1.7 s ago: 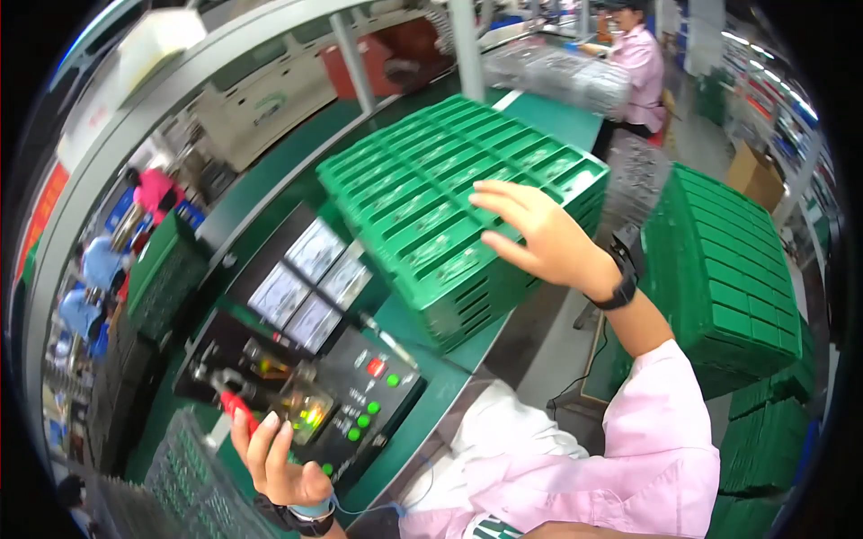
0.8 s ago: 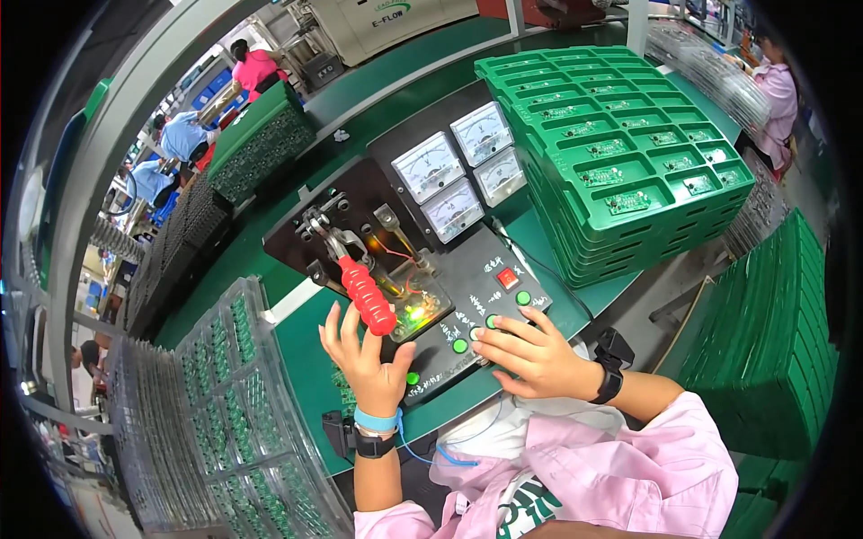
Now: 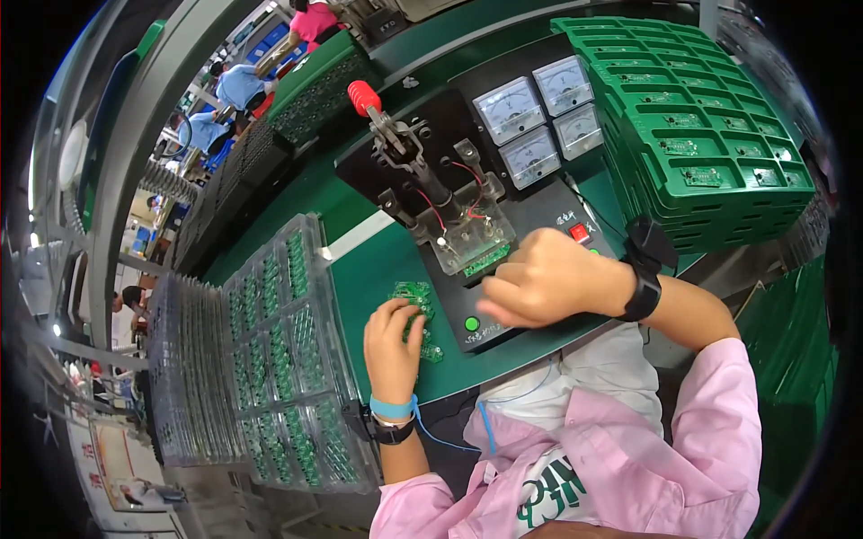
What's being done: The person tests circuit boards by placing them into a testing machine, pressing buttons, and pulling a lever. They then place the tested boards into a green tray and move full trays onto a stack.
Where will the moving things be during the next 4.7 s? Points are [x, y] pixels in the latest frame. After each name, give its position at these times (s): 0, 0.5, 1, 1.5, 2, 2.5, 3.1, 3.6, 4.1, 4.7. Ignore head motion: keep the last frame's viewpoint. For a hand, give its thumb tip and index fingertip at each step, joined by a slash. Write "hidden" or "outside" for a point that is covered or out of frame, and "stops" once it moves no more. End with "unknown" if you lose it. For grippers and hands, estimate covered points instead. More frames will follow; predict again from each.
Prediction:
red-handled clamp lever: [364, 98] [364, 98] [364, 98] [363, 103] [417, 231] [425, 232] [347, 50] [373, 87] stops
small green circuit board: [485, 260] [489, 269] [657, 255] [746, 105] hidden hidden hidden hidden hidden hidden
small green circuit board: hidden [412, 290] [493, 249] [491, 257] [491, 257] [491, 257] [491, 257] [486, 260] [572, 239] [728, 96]
small green circuit board: hidden hidden hidden hidden hidden hidden hidden hidden [400, 308] [479, 250]
left hand: [413, 317]/[409, 308] [415, 304]/[409, 293] [506, 275]/[497, 255] [425, 155]/[346, 105] [451, 292]/[424, 254] [470, 290]/[433, 252] [414, 264]/[395, 253] [409, 327]/[402, 313] [391, 320]/[391, 308] [490, 287]/[484, 253]
right hand: [493, 291]/[475, 273] [515, 284]/[512, 271] [675, 255]/[670, 245] [760, 111]/[755, 101] [668, 222]/[651, 194] [556, 330]/[543, 298] [352, 164]/[307, 126] [504, 279]/[505, 270] [593, 232]/[595, 220] [734, 102]/[732, 102]

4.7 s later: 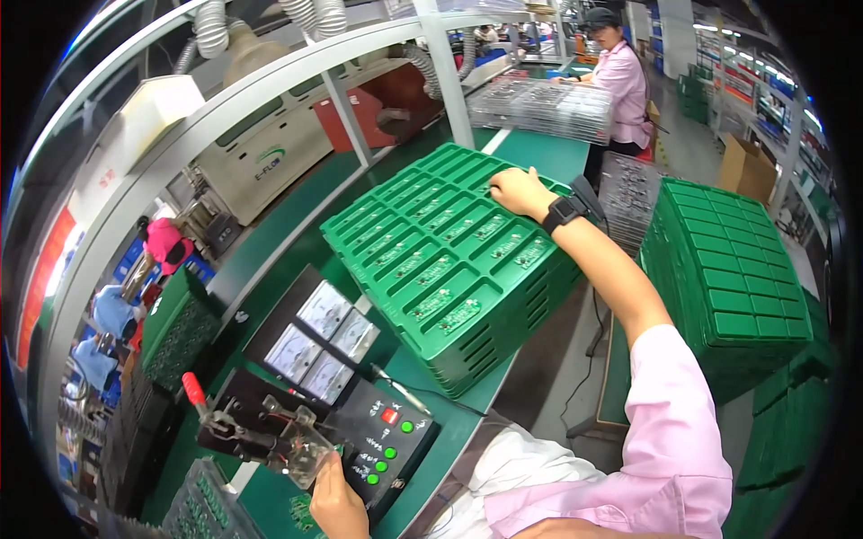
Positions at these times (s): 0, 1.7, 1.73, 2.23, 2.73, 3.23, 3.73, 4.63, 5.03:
red-handled clamp lever: [193, 389] [193, 389] [193, 389] [281, 452] [293, 448] [293, 448] [184, 356] [193, 385] [193, 385]
left hand: [354, 477]/[335, 455] [330, 495]/[307, 470] [302, 493]/[280, 467] [323, 483]/[294, 463] [317, 482]/[300, 466] [331, 480]/[315, 467] [289, 516]/[283, 512] [315, 525]/[307, 518] [295, 521]/[289, 511]
right hand: [494, 192]/[495, 191] [403, 482]/[379, 471] [402, 484]/[379, 473] [418, 466]/[392, 458] [418, 483]/[392, 466] [412, 476]/[392, 465] [203, 426]/[169, 404] [348, 472]/[348, 465] [348, 471]/[348, 464]

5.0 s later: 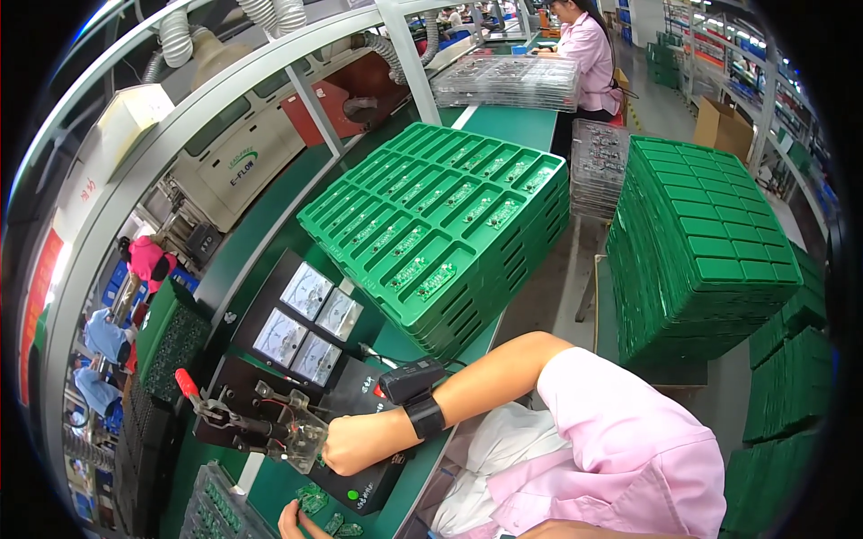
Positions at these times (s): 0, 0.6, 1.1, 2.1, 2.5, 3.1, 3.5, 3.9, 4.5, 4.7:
red-handled clamp lever: [186, 384] [186, 384] [186, 384] [186, 384] [186, 384] [183, 384] [262, 448] stops
small green circuit board: [322, 451] [339, 456] [467, 225] [403, 153] hidden hidden hidden hidden hidden hidden
small green circuit board: hidden [319, 475] [330, 438] hidden hidden [324, 445] stops
left hand: [302, 514]/[295, 503] [330, 495]/[320, 478] [350, 461]/[344, 439] [364, 475]/[338, 452] [368, 465]/[336, 438] [220, 425]/[178, 400] [388, 500]/[370, 476] [351, 479]/[320, 469] [358, 480]/[316, 469] [351, 476]/[309, 464]
right hand: [349, 457]/[348, 450] [368, 464]/[369, 454] [472, 222]/[469, 212] [401, 160]/[408, 151] [389, 134]/[383, 115] [502, 306]/[488, 293] [521, 332]/[511, 319] [448, 439]/[424, 431] [430, 459]/[392, 449] [433, 464]/[393, 452]

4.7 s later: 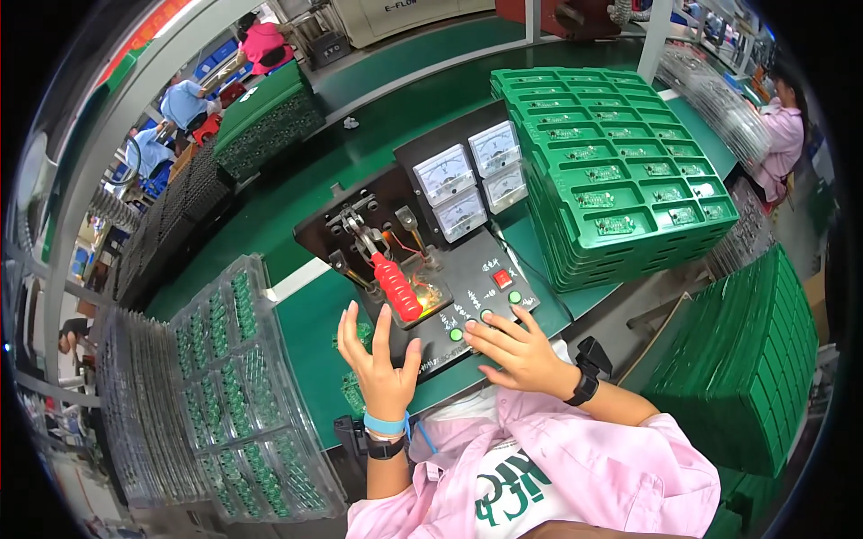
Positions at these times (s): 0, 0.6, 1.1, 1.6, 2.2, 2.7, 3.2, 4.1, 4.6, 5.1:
red-handled clamp lever: [396, 288] [328, 186] [327, 167] [327, 167] [327, 167] [327, 167] [327, 167] [327, 167] [327, 167] [373, 285]
small green circuit board: [427, 299] [425, 303] [424, 306] [413, 315] [649, 160] [618, 99] hidden hidden hidden hidden
small green circuit board: hidden hidden [355, 338] [370, 330] [416, 300] [414, 306] [418, 302] [415, 300] [421, 304] [421, 304]
left hand: [416, 340]/[388, 310] [381, 348]/[353, 328] [355, 356]/[355, 343] [375, 352]/[371, 332] [435, 325]/[424, 300] [465, 356]/[420, 305] [459, 349]/[425, 300] [450, 336]/[430, 298] [406, 304]/[397, 281] [400, 316]/[351, 248]
right hand: [486, 368]/[468, 338] [383, 310]/[330, 273] [441, 326]/[426, 304] [423, 336]/[428, 325] [655, 171]/[655, 155] [616, 102]/[625, 95] [623, 146]/[620, 117] [505, 354]/[494, 334] [495, 354]/[477, 329] [493, 356]/[476, 331]

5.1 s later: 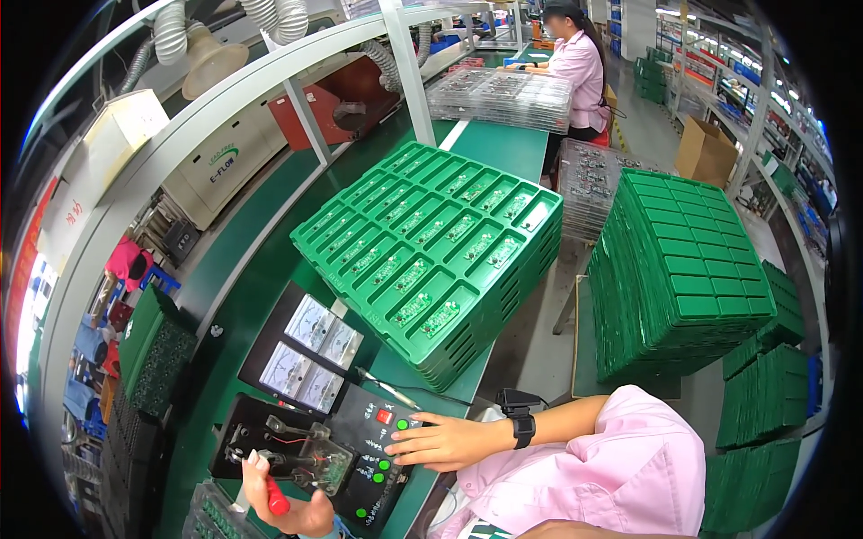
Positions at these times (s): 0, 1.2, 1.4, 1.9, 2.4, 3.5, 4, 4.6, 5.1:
red-handled clamp lever: [271, 490] [197, 424] [197, 424] [197, 424] [197, 424] [197, 424] [197, 424] [194, 421] [198, 414]
small green circuit board: [337, 469] [337, 469] [337, 469] [337, 469] [334, 476] [422, 181] hidden hidden hidden
small green circuit board: hidden hidden hidden hidden [318, 524] [339, 461] stops
left hand: [305, 499]/[246, 469] [358, 488]/[325, 479] [353, 491]/[322, 486] [324, 522]/[315, 516] [326, 526]/[317, 517] [366, 475]/[343, 459] [389, 468]/[346, 451] [397, 465]/[339, 450] [401, 464]/[342, 451]
right hand: [428, 466]/[395, 461] [416, 474]/[392, 470] [373, 503]/[347, 500] [358, 485]/[340, 480] [357, 482]/[355, 474] [415, 189]/[421, 179] [392, 176]/[390, 163] [237, 480]/[195, 435] [207, 435]/[195, 405]

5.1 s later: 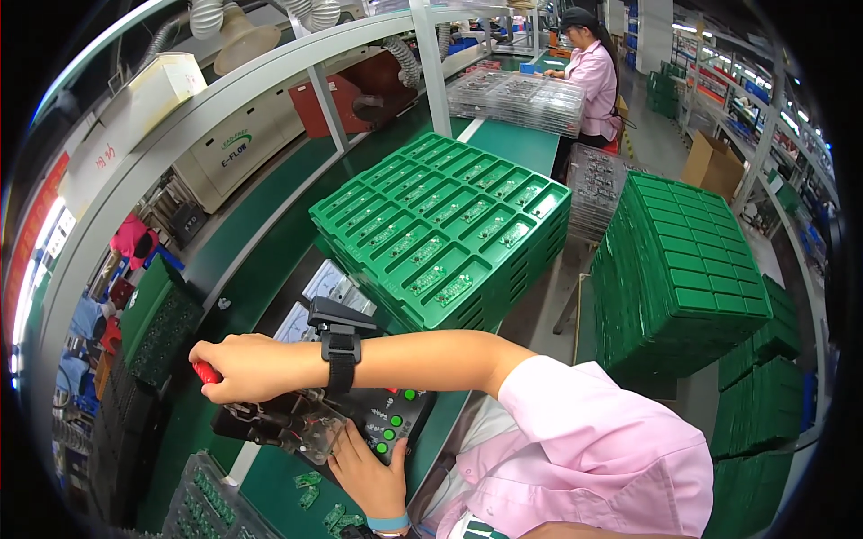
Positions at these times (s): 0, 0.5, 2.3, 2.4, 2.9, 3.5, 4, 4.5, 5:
red-handled clamp lever: [205, 371] [209, 395] [206, 374] stops
small green circuit board: [340, 434] hidden [337, 441] [343, 439] [332, 441] [409, 366] [465, 163] [454, 157] hidden
small green circuit board: hidden hidden hidden hidden [308, 477] [343, 434] [343, 437] [342, 433] [335, 435]
left hand: [404, 441]/[346, 423] [422, 455]/[377, 441] [319, 497]/[308, 487] [318, 502]/[308, 492] [315, 495]/[302, 482] [350, 454]/[341, 436] [365, 451]/[343, 434] [393, 449]/[347, 427] [404, 446]/[347, 426]
right hand: [212, 391]/[203, 361] [236, 430]/[192, 383] [355, 458]/[354, 451] [360, 455]/[360, 447] [355, 458]/[357, 451] [429, 379]/[426, 371] [460, 170]/[459, 160] [449, 164]/[451, 157] [442, 314]/[425, 298]

